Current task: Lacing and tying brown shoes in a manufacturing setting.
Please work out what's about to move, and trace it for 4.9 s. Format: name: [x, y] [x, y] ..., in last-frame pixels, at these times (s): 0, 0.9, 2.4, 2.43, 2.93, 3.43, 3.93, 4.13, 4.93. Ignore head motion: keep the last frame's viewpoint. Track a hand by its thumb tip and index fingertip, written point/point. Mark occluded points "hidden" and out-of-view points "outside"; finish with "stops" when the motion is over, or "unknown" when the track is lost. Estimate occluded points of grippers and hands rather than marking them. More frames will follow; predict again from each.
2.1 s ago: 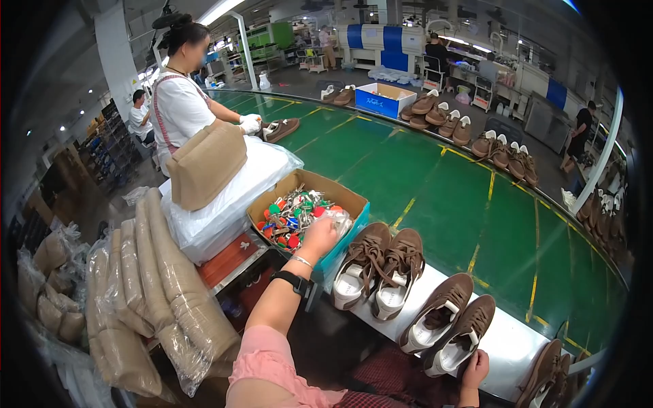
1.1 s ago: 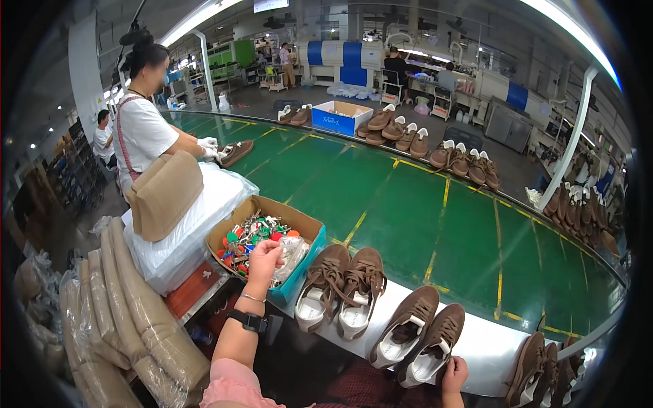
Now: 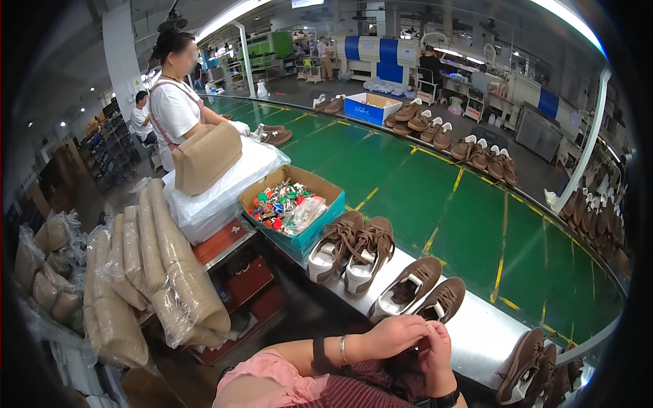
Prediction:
small white shoe charm: hidden [416, 327] [411, 348] [410, 349] [410, 354] [407, 369] [412, 358] [414, 354] [409, 367]
left hand: [420, 337]/[426, 330] [403, 331]/[407, 322] [407, 345]/[409, 342] [407, 347]/[409, 344] [406, 352]/[407, 347] [403, 367]/[405, 364] [407, 356]/[408, 351] [405, 359]/[407, 355] [407, 365]/[405, 359]
right hand: [430, 327]/[426, 324] [427, 327]/[424, 316] [416, 347]/[416, 342] [417, 349]/[417, 344] [415, 352]/[416, 345] [413, 367]/[412, 359] [416, 352]/[411, 347] [417, 356]/[413, 351] [413, 363]/[414, 355]

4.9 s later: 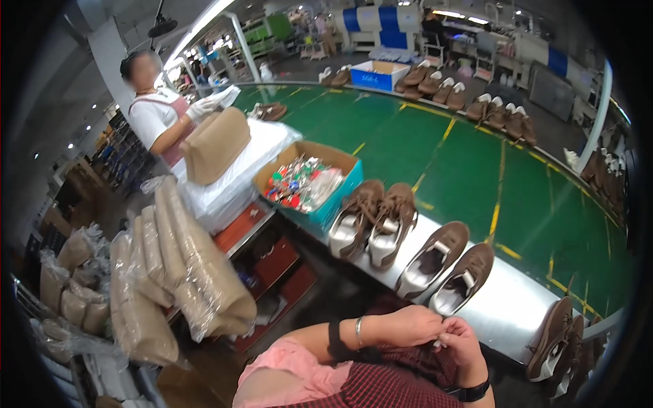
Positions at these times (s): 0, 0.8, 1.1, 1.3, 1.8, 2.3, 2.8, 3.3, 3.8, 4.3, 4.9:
small white shoe charm: [439, 341] [451, 328] [469, 312] [482, 291] [473, 285] [472, 285] [471, 284] [470, 284] [474, 281] [478, 280] [483, 279]
left hand: [436, 338]/[434, 332] [442, 328]/[446, 323] [459, 311]/[466, 306] [469, 274]/[471, 272] [459, 274]/[465, 274] [463, 273]/[468, 271] [465, 277]/[467, 275] [461, 279]/[463, 277] [466, 275]/[473, 269] [428, 317]/[435, 313] [419, 252]/[425, 242]
right hand: [442, 336]/[443, 328] [449, 331]/[458, 330] [468, 314]/[477, 313] [482, 289]/[491, 288] [471, 288]/[477, 283] [476, 283]/[479, 274] [468, 290]/[477, 287] [462, 291]/[475, 286] [474, 288]/[484, 280] [456, 289]/[468, 273] [445, 324]/[455, 306]

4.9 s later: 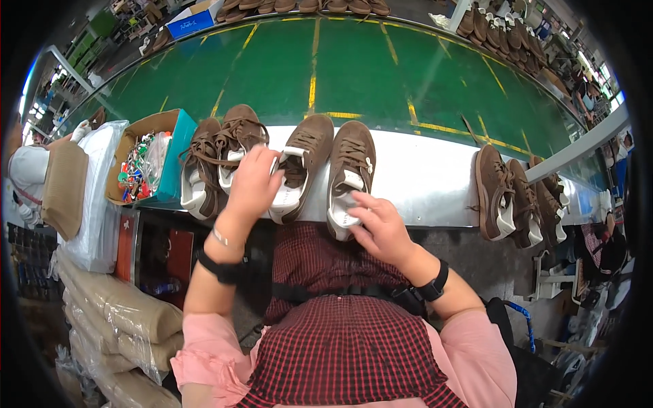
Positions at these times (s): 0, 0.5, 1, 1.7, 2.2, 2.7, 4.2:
brown suede sneaker (right foot): [350, 175] [359, 170] [358, 179] [357, 179] [355, 180] [360, 174] [332, 109]
brown suede sneaker (left foot): [301, 166] [312, 178] [319, 174] [319, 174] [319, 174] [319, 174] [292, 110]
small white shoe charm: [369, 164] [375, 162] hidden hidden [374, 165] [379, 164] [355, 93]
left hand: [279, 172]/[278, 157] [308, 177]/[306, 161] [350, 173]/[355, 165] [368, 197]/[369, 189] [368, 186]/[372, 187] [377, 190]/[374, 192] [206, 209]/[209, 205]
right hand: [354, 232]/[352, 208] [353, 229]/[346, 218] [364, 195]/[371, 163] [368, 184]/[372, 156] [372, 187]/[374, 163] [379, 184]/[383, 158] [307, 135]/[314, 127]

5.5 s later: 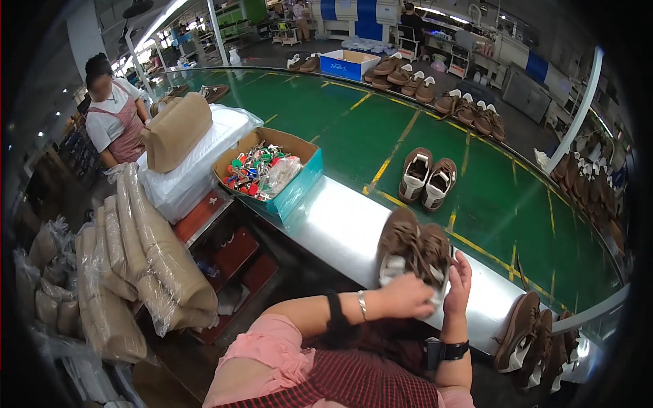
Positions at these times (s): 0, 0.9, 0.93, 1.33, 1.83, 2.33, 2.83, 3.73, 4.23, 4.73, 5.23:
brown sneaker with loose laces (left foot): [399, 250] [411, 273] [411, 273] [402, 274] [381, 307] [389, 315] [392, 317] [392, 325] stops
brown sneaker with loose laces (right foot): [434, 263] [473, 278] [474, 280] [470, 289] [470, 289] [476, 293] [491, 317] stops
left hand: [428, 307]/[420, 296] [409, 274]/[415, 269] [409, 276]/[416, 269] [399, 293]/[407, 288] [370, 344]/[371, 343] [403, 340]/[411, 321] [392, 329]/[400, 316] [376, 343]/[390, 334] [369, 347]/[372, 346] [381, 347]/[379, 341] [381, 348]/[390, 339]
right hand: [448, 272]/[456, 257] [461, 317]/[461, 311] [459, 318]/[460, 312] [396, 332]/[396, 325] [375, 366]/[373, 362] [482, 315]/[486, 310] [400, 361]/[419, 338] outside [489, 363]/[495, 358] [428, 399]/[437, 400] [494, 354]/[500, 346]

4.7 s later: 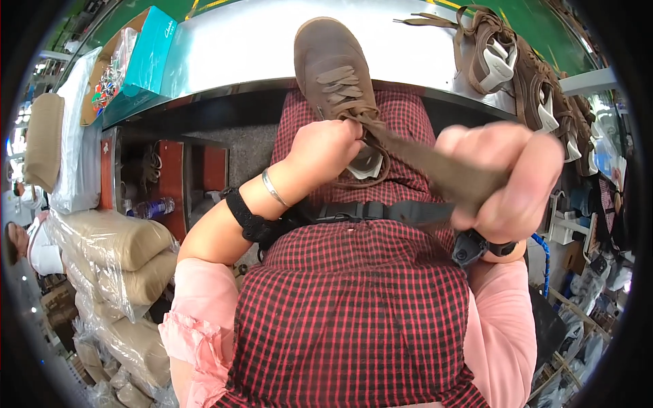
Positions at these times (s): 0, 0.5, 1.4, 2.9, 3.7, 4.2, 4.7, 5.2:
brown sneaker with loose laces (left foot): [342, 102] [337, 100] [336, 93] [336, 98] [340, 101] [330, 90] [338, 98] [339, 98]
left hand: [356, 146]/[348, 139] [356, 146]/[358, 124] [350, 162]/[347, 158] [355, 154]/[355, 145] [353, 134]/[355, 121] [331, 142]/[322, 121] [287, 152]/[283, 152] [149, 114]/[151, 114]
right hand: [497, 190]/[518, 185] [537, 76]/[540, 58] [522, 69]/[529, 57] [359, 120]/[348, 112] [356, 154]/[366, 138] [337, 98]/[349, 117] [339, 108]/[350, 128] [352, 108]/[352, 115]

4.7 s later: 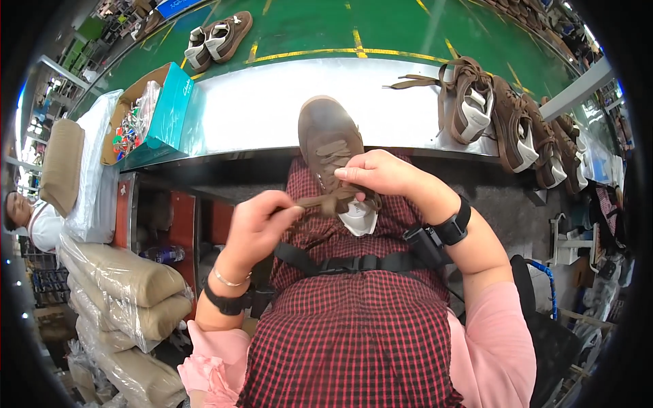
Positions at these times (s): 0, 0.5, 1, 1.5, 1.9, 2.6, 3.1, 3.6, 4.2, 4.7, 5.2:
brown sneaker with loose laces (left foot): [338, 163] [339, 163] [338, 163] [339, 162] [344, 166] [346, 162] [331, 171] [327, 190] [344, 168] [342, 167] [334, 160]
left hand: [295, 211]/[292, 211] [176, 167]/[177, 168] [330, 223]/[328, 202] [340, 261]/[327, 258] [335, 270]/[327, 263] [363, 247]/[354, 247] [333, 243]/[336, 255] [370, 327]/[362, 314] [310, 188]/[327, 203] [346, 237]/[345, 229] [375, 261]/[365, 251]
right hand: [338, 172]/[349, 188] [350, 171]/[350, 177] [364, 174]/[363, 160] [371, 224]/[349, 205] [389, 226]/[393, 224] [351, 227]/[360, 219] [407, 259]/[402, 259] [376, 227]/[370, 206] [372, 252]/[366, 245] [378, 198]/[378, 194] [361, 208]/[361, 200]

